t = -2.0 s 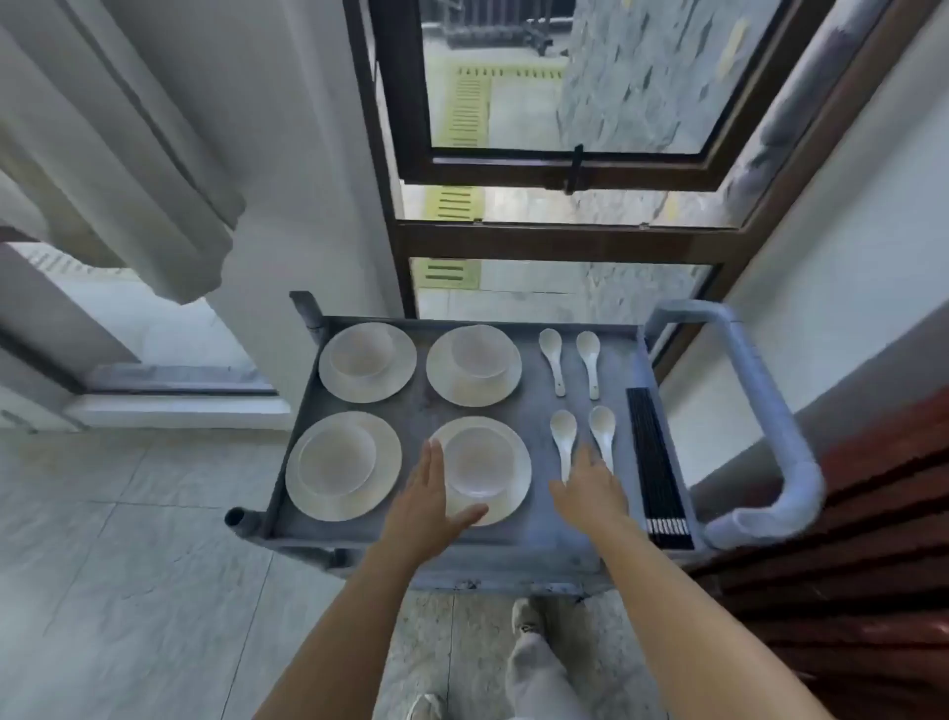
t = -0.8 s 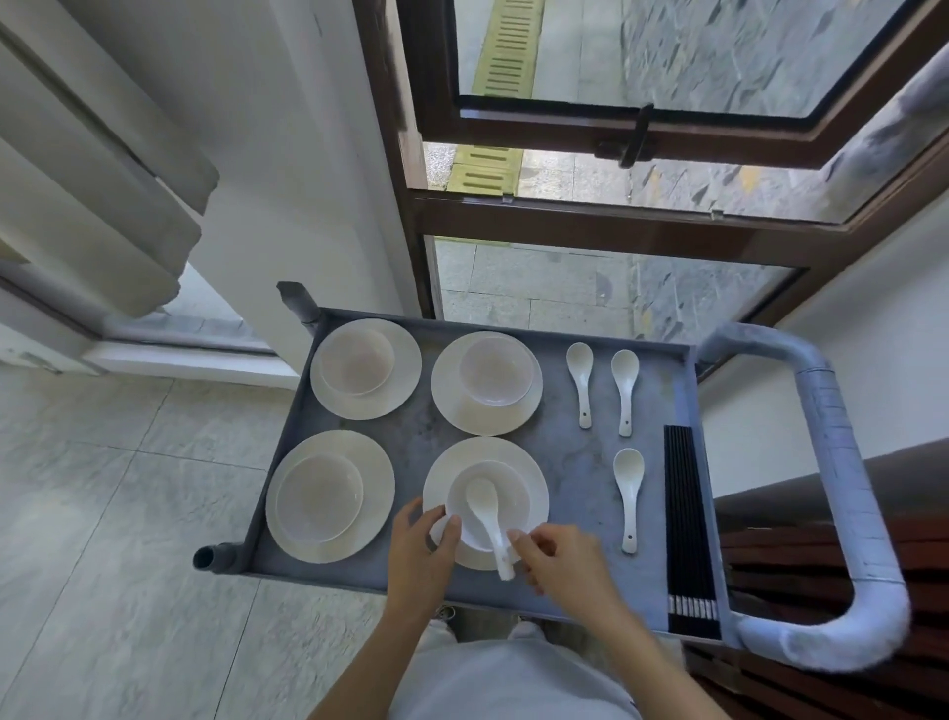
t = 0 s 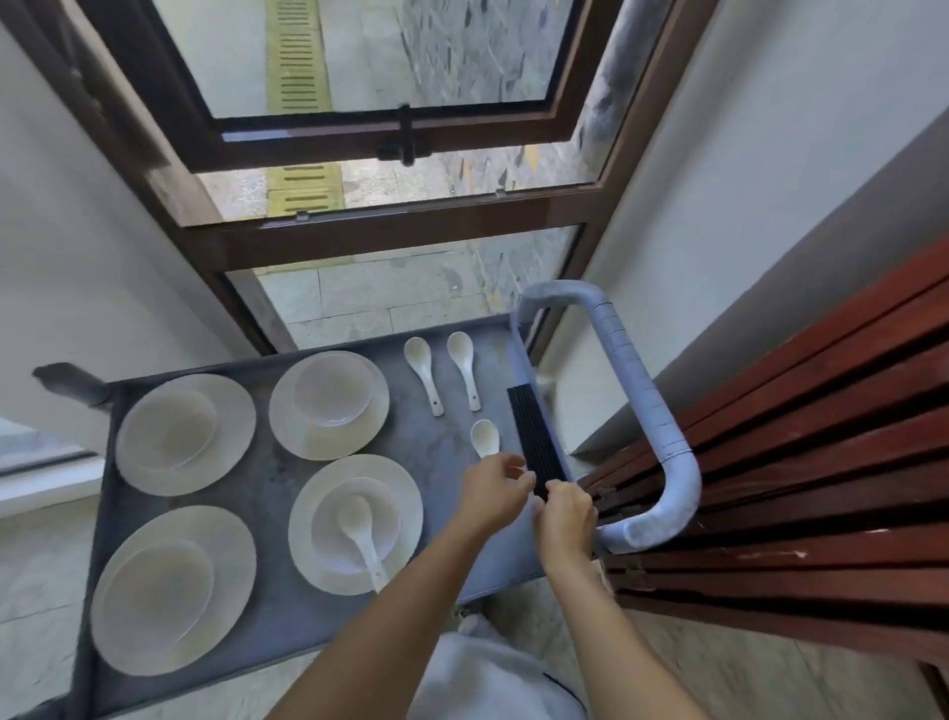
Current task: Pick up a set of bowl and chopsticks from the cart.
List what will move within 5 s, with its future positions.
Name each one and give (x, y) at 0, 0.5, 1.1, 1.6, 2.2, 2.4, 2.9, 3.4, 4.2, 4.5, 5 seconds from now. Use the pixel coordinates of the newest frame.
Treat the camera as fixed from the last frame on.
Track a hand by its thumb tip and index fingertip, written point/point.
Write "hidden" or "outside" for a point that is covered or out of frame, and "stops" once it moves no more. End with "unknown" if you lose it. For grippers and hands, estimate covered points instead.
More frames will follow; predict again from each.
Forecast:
white plate: (354, 524) (354, 524) (354, 524) (354, 524) (354, 524) (354, 524) (357, 524) (361, 533) (289, 672) outside hidden
white bowl: (356, 526) (356, 526) (356, 526) (356, 526) (356, 526) (356, 526) (353, 523) (354, 536) (272, 688) outside hidden
white ceramic spoon: (362, 536) (362, 536) (362, 536) (362, 536) (362, 536) (362, 536) (359, 534) (359, 547) (295, 694) outside hidden
pair of black chopsticks: (523, 438) (527, 439) (529, 442) (466, 542) (406, 520) (394, 521) (386, 516) (387, 534) (335, 638) outside hidden
left hand: (528, 470)/(523, 459) (520, 481)/(516, 468) (515, 481)/(525, 482) (473, 522)/(471, 514) (311, 525)/(314, 522) (283, 542)/(291, 539) (297, 528)/(277, 535) (314, 551)/(297, 542) outside outside unknown
right hand: (545, 499)/(545, 504) (542, 482)/(543, 485) (533, 484)/(530, 490) (465, 572)/(469, 579) (407, 521)/(413, 536) (395, 523)/(401, 531) (388, 497)/(408, 494) (389, 515)/(408, 513) (319, 601)/(306, 575) outside outside

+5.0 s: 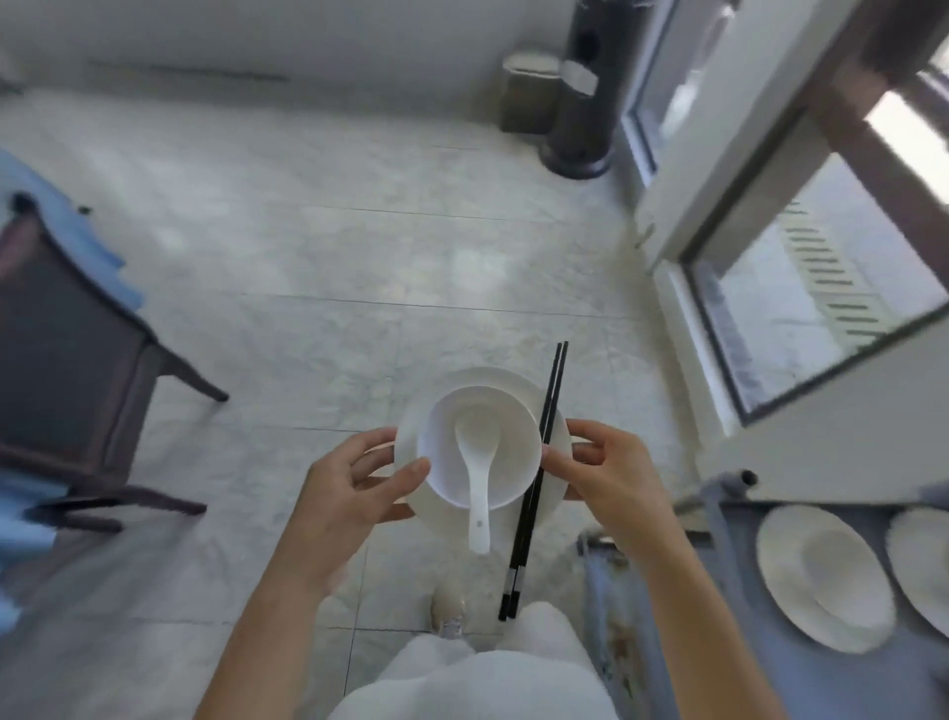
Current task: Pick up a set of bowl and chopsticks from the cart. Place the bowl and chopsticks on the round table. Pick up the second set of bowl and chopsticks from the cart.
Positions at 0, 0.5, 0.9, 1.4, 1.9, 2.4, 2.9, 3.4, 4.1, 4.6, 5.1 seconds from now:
white plate: (483, 454) (222, 374) (81, 284) outside outside outside outside outside hidden hidden hidden
white bowl: (479, 447) (213, 368) (72, 280) outside outside outside outside outside hidden hidden hidden
white ceramic spoon: (477, 468) (224, 386) (88, 292) outside outside outside outside outside hidden hidden hidden
pair of black chopsticks: (535, 480) (276, 367) (136, 266) outside outside outside outside outside hidden hidden hidden
left hand: (427, 467)/(413, 431) (155, 402)/(148, 394) (20, 307)/(14, 320) outside outside outside outside outside outside outside outside
right hand: (533, 447)/(540, 426) (279, 348)/(279, 330) (136, 260)/(133, 252) outside outside outside outside outside outside outside outside

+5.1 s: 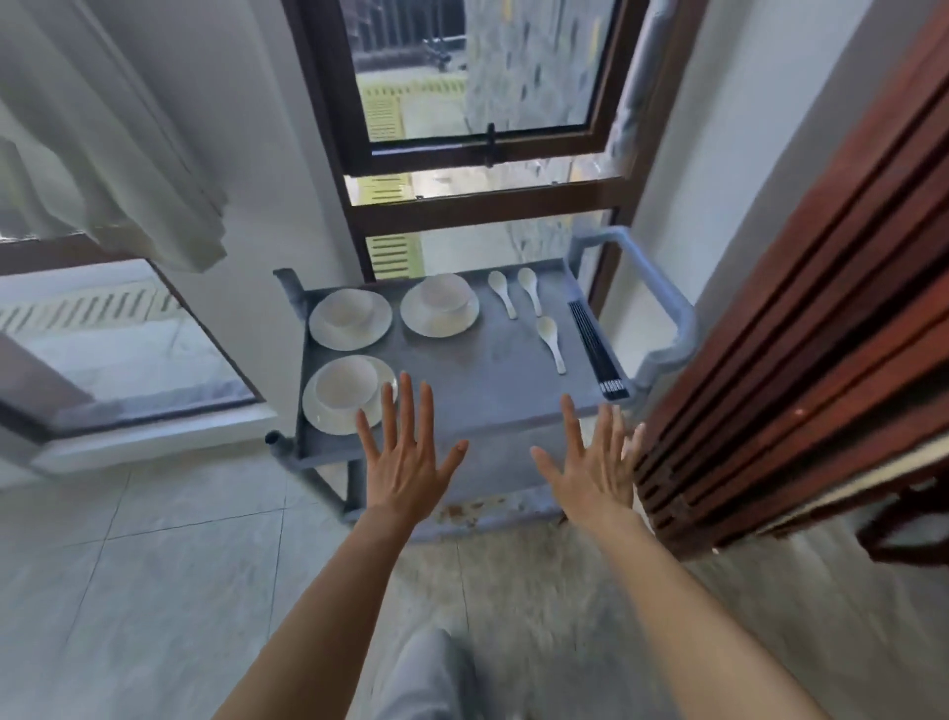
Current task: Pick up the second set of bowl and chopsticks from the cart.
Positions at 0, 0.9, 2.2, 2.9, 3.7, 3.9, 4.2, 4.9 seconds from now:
white plate: (440, 309) (439, 304) (479, 357) stops
white bowl: (443, 297) (445, 293) (481, 345) (477, 350) stops
white ceramic spoon: (550, 340) (549, 338) (487, 350) (485, 347) (485, 347) (485, 347) (482, 350) (477, 356)
pair of black chopsticks: hidden hidden hidden (579, 331) (588, 330) (592, 335) (528, 323) (512, 350)
left hand: (461, 442)/(419, 386) (429, 323)/(414, 317) (465, 353)/(453, 355) (577, 335)/(568, 335) (581, 340)/(591, 347) (578, 334)/(587, 346) (499, 311)/(504, 309) (461, 345)/(450, 363)
right hand: (539, 445)/(571, 397) (543, 358)/(556, 354) (490, 353)/(500, 335) (595, 358)/(594, 361) (594, 346)/(599, 350) (590, 339)/(592, 343) (525, 335)/(530, 334) (501, 350)/(512, 349)

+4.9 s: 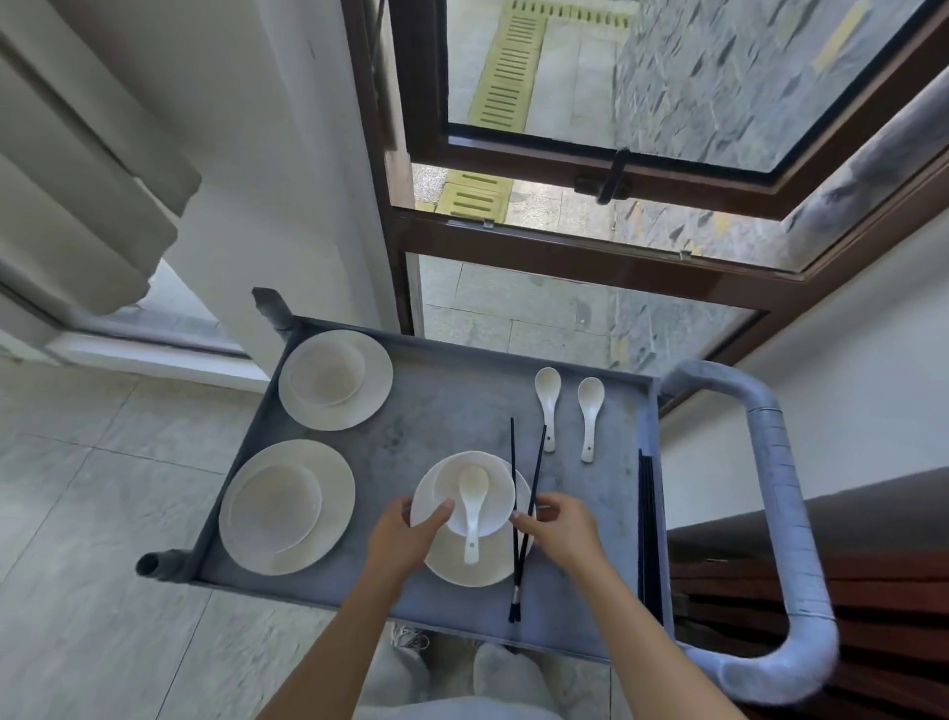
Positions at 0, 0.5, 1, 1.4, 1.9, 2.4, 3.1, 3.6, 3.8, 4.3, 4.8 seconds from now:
white plate: (472, 521) (471, 523) (464, 528) (364, 544) outside outside hidden hidden hidden hidden hidden
white bowl: (473, 494) (448, 504) (439, 512) (327, 543) outside outside hidden hidden hidden hidden hidden
white ceramic spoon: (473, 505) (449, 516) (443, 525) (338, 554) outside outside hidden hidden hidden hidden hidden
pair of black chopsticks: (523, 520) (518, 521) (509, 517) (404, 519) outside outside hidden hidden hidden hidden hidden
left hand: (450, 499)/(432, 504) (432, 522)/(426, 511) (432, 534)/(412, 516) (338, 588)/(293, 558) outside outside unknown
right hand: (509, 512)/(529, 500) (516, 515)/(517, 510) (495, 519)/(511, 508) (404, 516)/(410, 489) outside outside outside unknown

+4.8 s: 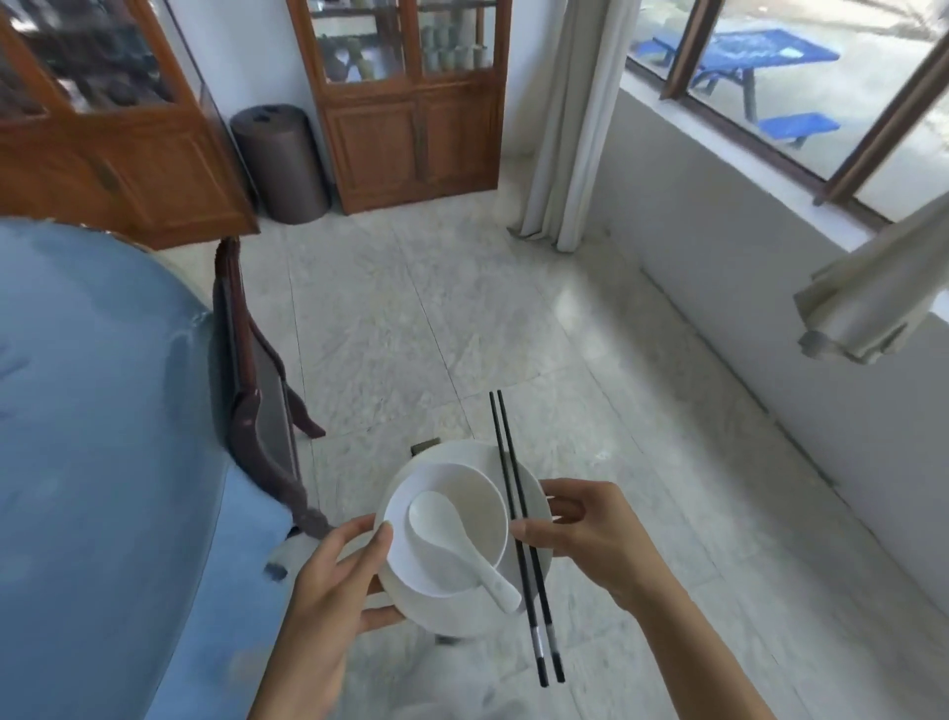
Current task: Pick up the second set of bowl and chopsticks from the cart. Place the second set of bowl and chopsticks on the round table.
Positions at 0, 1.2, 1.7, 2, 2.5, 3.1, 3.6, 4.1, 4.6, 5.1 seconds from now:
white plate: (464, 537) (205, 263) (106, 347) (112, 376) (107, 388) (108, 397) (108, 397) hidden hidden hidden
white bowl: (445, 530) (191, 266) (96, 355) (102, 385) (100, 394) (99, 394) (99, 394) hidden hidden hidden
white ceramic spoon: (457, 543) (202, 260) (105, 346) (111, 377) (108, 387) (111, 387) (111, 387) hidden hidden hidden
pair of black chopsticks: (523, 536) (210, 210) (95, 300) (95, 334) (88, 343) (89, 359) (89, 359) hidden hidden hidden
left hand: (383, 538)/(383, 521) (167, 298)/(169, 289) (78, 372)/(82, 377) (89, 400)/(96, 405) (80, 410)/(88, 416) (104, 483)/(115, 498) outside outside unknown
right hand: (513, 526)/(514, 491) (213, 236)/(193, 231) (117, 322)/(99, 327) (119, 356)/(105, 361) (120, 365)/(100, 366) (20, 396)/(22, 395) (34, 717)/outside outside unknown

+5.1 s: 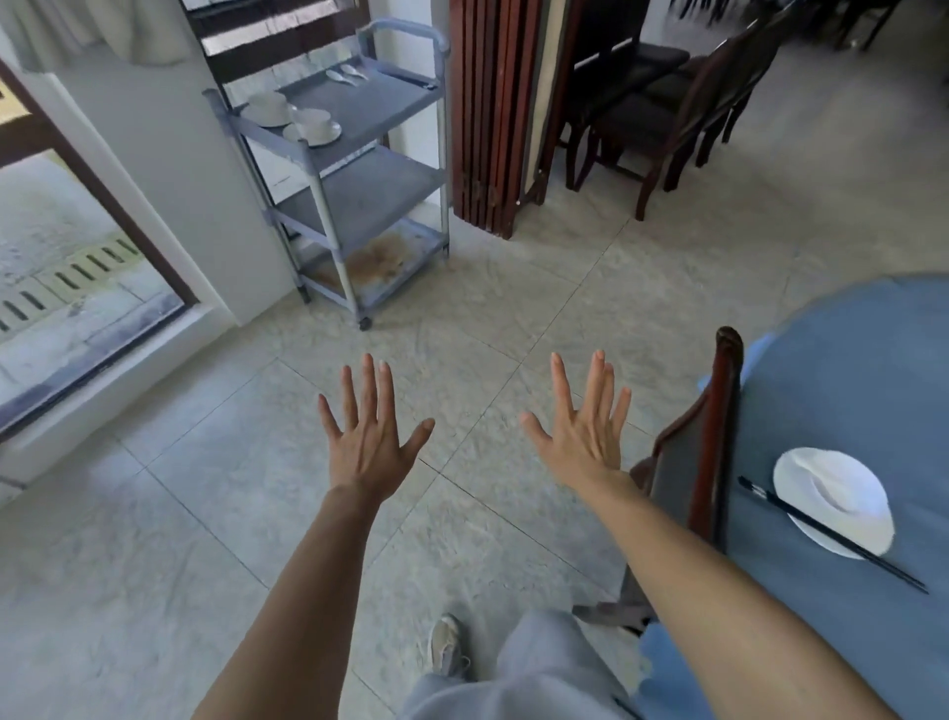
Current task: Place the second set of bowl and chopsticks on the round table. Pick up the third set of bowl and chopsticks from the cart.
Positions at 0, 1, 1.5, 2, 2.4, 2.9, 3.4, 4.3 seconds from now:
white plate: (311, 134) (311, 134) (311, 134) (311, 134) (325, 130) (354, 100) stops
white bowl: (310, 123) (310, 123) (310, 123) (310, 123) (323, 116) (353, 77) stops
white ceramic spoon: (338, 77) (338, 77) (338, 77) (338, 77) (338, 77) (338, 77) (344, 65) (360, 105)
left hand: (431, 420)/(379, 367) (403, 150)/(371, 128) (338, 94)/(306, 79) (318, 117)/(289, 124) (318, 125)/(297, 125) (350, 95)/(331, 96) (344, 99)/(334, 104) (338, 98)/(337, 105)
right hand: (527, 414)/(563, 358) (453, 153)/(469, 120) (384, 85)/(393, 56) (340, 114)/(343, 121) (341, 121)/(342, 125) (357, 79)/(366, 88) (352, 66)/(360, 69) (410, 80)/(411, 80)

